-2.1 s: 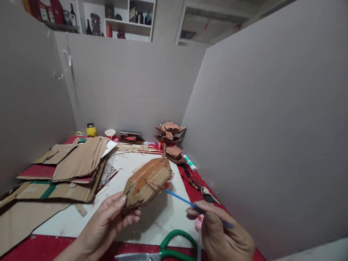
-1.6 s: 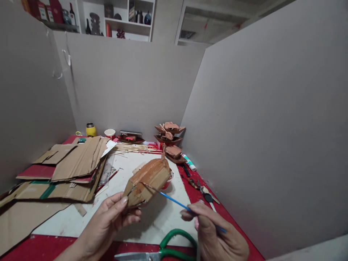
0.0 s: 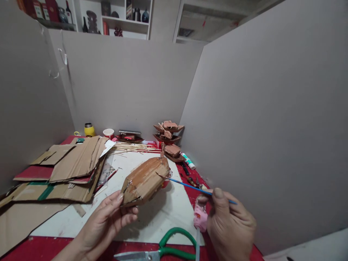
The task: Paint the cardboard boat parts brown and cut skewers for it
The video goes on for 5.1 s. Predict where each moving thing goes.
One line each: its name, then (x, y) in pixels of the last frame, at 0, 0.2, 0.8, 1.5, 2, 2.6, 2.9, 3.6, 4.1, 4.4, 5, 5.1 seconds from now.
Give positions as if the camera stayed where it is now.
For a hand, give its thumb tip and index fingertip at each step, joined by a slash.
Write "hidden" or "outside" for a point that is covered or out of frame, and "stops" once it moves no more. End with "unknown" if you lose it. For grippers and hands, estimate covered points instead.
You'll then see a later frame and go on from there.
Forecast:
cardboard boat: (146, 181) (148, 183) (150, 185) (139, 176) (137, 176) (137, 177) (138, 177) (140, 178) stops
blue paintbrush: (195, 188) (181, 190) (174, 194) (206, 173) (172, 175) (183, 174) (197, 170) (186, 185) (187, 184) (176, 197) (174, 202) (182, 194)
left hand: (126, 197)/(130, 194) (127, 198)/(133, 195) (129, 199)/(135, 194) (122, 190)/(124, 187) (120, 191)/(121, 190) (121, 192)/(122, 187) (121, 191)/(123, 187) (121, 193)/(122, 186) (123, 194)/(122, 189) (125, 192)/(124, 189) stops
right hand: (212, 188)/(202, 195) (202, 184)/(194, 197) (189, 182)/(189, 201) (218, 171)/(213, 184) (171, 172)/(174, 181) (186, 170)/(186, 177) (203, 167)/(202, 175) (198, 183)/(192, 195) (201, 187)/(195, 191) (192, 196)/(185, 201) (192, 207)/(184, 202) (196, 202)/(189, 198)

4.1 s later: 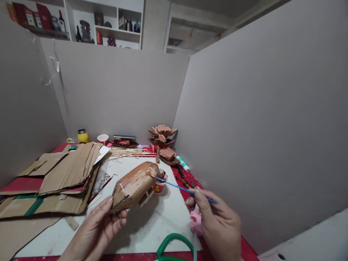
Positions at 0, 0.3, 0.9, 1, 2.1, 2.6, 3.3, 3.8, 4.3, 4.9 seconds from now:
blue paintbrush: (181, 188) (170, 203) (168, 209) (176, 200) (186, 196) (183, 202) (182, 190) (179, 188) (172, 199) (172, 203)
left hand: (117, 203)/(117, 197) (119, 201)/(118, 197) (119, 200)/(121, 198) (118, 201)/(120, 198) (119, 201)/(121, 201) (119, 200)/(119, 199) (120, 202)/(121, 201) stops
right hand: (194, 191)/(189, 196) (186, 201)/(179, 207) (186, 212)/(178, 208) (189, 207)/(182, 203) (194, 210)/(189, 202) (194, 211)/(187, 203) (189, 198)/(184, 195) (191, 191)/(186, 199) (184, 200)/(178, 209) (188, 200)/(182, 210)

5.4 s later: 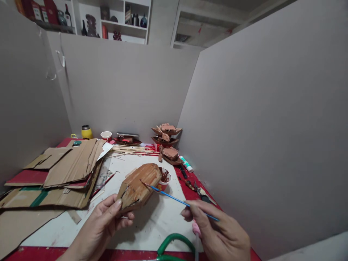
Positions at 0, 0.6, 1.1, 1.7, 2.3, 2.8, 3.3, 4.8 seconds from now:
blue paintbrush: (179, 201) (192, 194) (191, 193) (180, 200) (185, 205) (190, 196) (190, 196) (201, 194)
right hand: (193, 202)/(186, 206) (201, 203)/(194, 201) (199, 201)/(193, 200) (193, 206)/(185, 202) (197, 214)/(189, 203) (200, 209)/(191, 200) (202, 204)/(194, 200) (213, 201)/(204, 198)

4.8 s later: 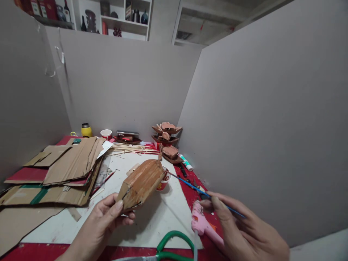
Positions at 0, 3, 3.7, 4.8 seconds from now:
blue paintbrush: (202, 192) hidden (184, 201) (192, 186)
left hand: (126, 199)/(131, 201) (125, 201)/(128, 199) (123, 200)/(124, 197) (122, 202)/(120, 195)

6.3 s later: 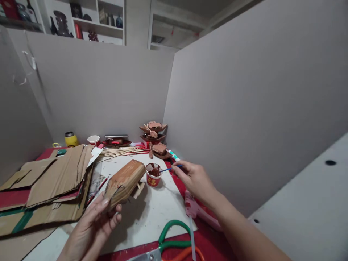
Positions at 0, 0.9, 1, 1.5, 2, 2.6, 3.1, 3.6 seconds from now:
cardboard boat: (125, 183) (127, 181) (129, 182) (131, 182) stops
blue paintbrush: (169, 169) (174, 170) (178, 166) (179, 167) (177, 168) (180, 171) (182, 177) (180, 182)
left hand: (112, 203)/(109, 192) (113, 199)/(111, 192) (116, 200)/(113, 192) (119, 202)/(115, 191) (120, 204)/(116, 194) (119, 204)/(115, 190) (119, 204)/(114, 191) (118, 202)/(113, 194)
right hand: (173, 167)/(171, 170) (178, 167)/(176, 170) (184, 164)/(182, 166) (194, 164)/(190, 169) (190, 165)/(185, 170) (193, 169)/(187, 172) (190, 178)/(186, 176) (186, 190)/(184, 183)

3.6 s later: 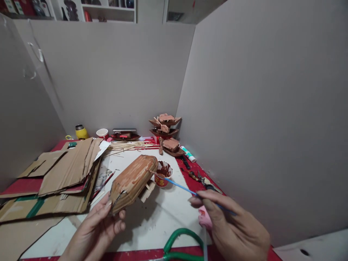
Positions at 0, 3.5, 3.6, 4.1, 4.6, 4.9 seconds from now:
cardboard boat: (134, 182) (132, 189) (132, 190) (129, 188) stops
blue paintbrush: (190, 191) hidden (187, 186) (193, 180) (193, 189) (195, 182)

